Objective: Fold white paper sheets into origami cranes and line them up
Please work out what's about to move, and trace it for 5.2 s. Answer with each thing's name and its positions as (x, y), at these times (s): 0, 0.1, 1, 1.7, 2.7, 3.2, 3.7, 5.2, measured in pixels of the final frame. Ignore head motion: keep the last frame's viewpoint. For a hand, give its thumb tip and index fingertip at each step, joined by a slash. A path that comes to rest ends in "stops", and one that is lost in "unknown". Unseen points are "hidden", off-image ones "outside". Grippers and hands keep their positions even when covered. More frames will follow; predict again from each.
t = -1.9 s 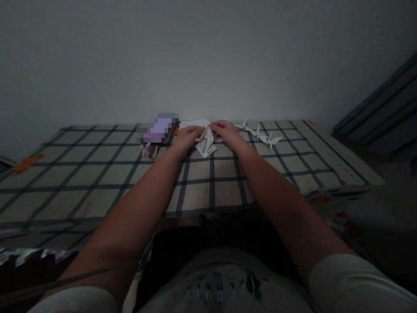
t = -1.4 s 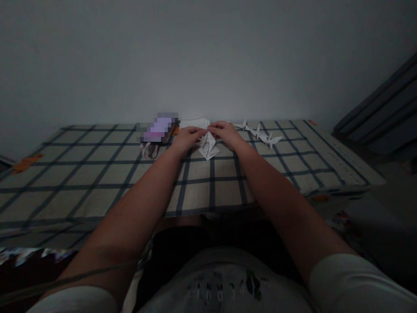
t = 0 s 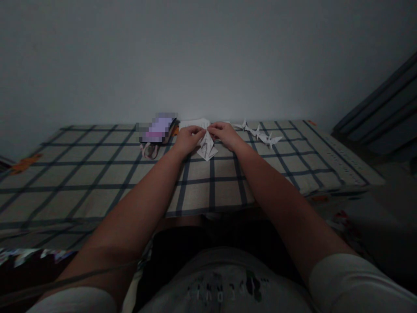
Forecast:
partly folded white origami paper: (207, 146) (207, 146) (205, 141) (208, 135) stops

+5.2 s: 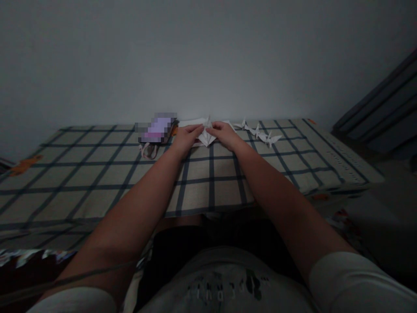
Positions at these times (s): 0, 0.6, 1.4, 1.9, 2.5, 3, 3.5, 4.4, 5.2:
left hand: (205, 128)/(205, 127) (207, 131)/(207, 125) (209, 135)/(209, 130) (208, 134)/(204, 124) (207, 134)/(205, 125) (205, 128)/(200, 128) (204, 128)/(201, 129) (209, 134)/(203, 123) (211, 137)/(205, 121)

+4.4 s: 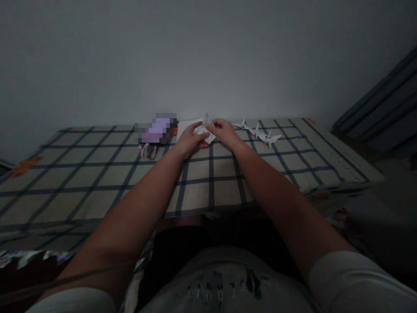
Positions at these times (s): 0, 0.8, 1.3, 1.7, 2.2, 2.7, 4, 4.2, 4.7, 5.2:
left hand: (209, 134)/(203, 123) (211, 137)/(204, 121) (205, 127)/(202, 121) (202, 125)/(200, 125) (201, 127)/(200, 124) (199, 128)/(200, 125) (202, 126)/(199, 133) (197, 120)/(195, 130) (190, 118)/(185, 132) (193, 118)/(190, 131)
right hand: (206, 127)/(208, 128) (209, 123)/(210, 124) (205, 128)/(206, 128) (207, 125)/(208, 126) (208, 125)/(209, 124) (208, 127)/(207, 125) (201, 133)/(205, 138) (200, 137)/(203, 137) (199, 130)/(206, 136) (199, 137)/(206, 139)

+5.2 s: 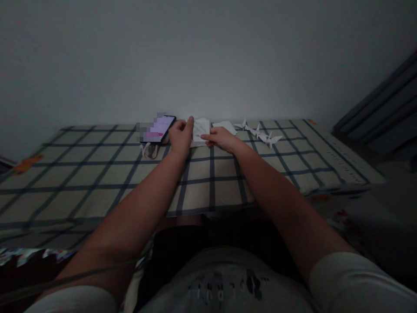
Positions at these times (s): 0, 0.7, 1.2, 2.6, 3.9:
left hand: (194, 118)/(191, 131) (204, 124)/(202, 130) unknown
right hand: (200, 137)/(207, 139) (200, 129)/(207, 140) (200, 131)/(205, 139) (203, 126)/(206, 133) (204, 138)/(197, 126)

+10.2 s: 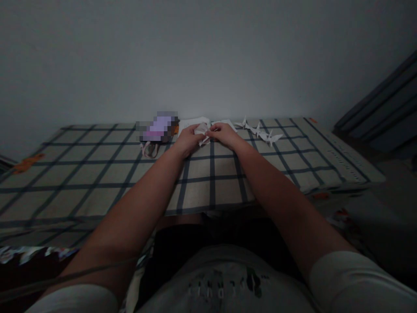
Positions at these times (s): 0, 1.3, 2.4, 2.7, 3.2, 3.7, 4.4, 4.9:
left hand: (208, 137)/(208, 127) (206, 126)/(204, 127) (204, 124)/(203, 126) (200, 124)/(201, 126) (203, 126)/(204, 124) (203, 130)/(203, 124) (205, 127)/(204, 130) (208, 133)/(208, 126)
right hand: (205, 134)/(208, 134) (204, 132)/(205, 135) (203, 133)/(206, 136) (202, 133)/(205, 136) (208, 123)/(209, 125) (205, 126)/(206, 126) stops

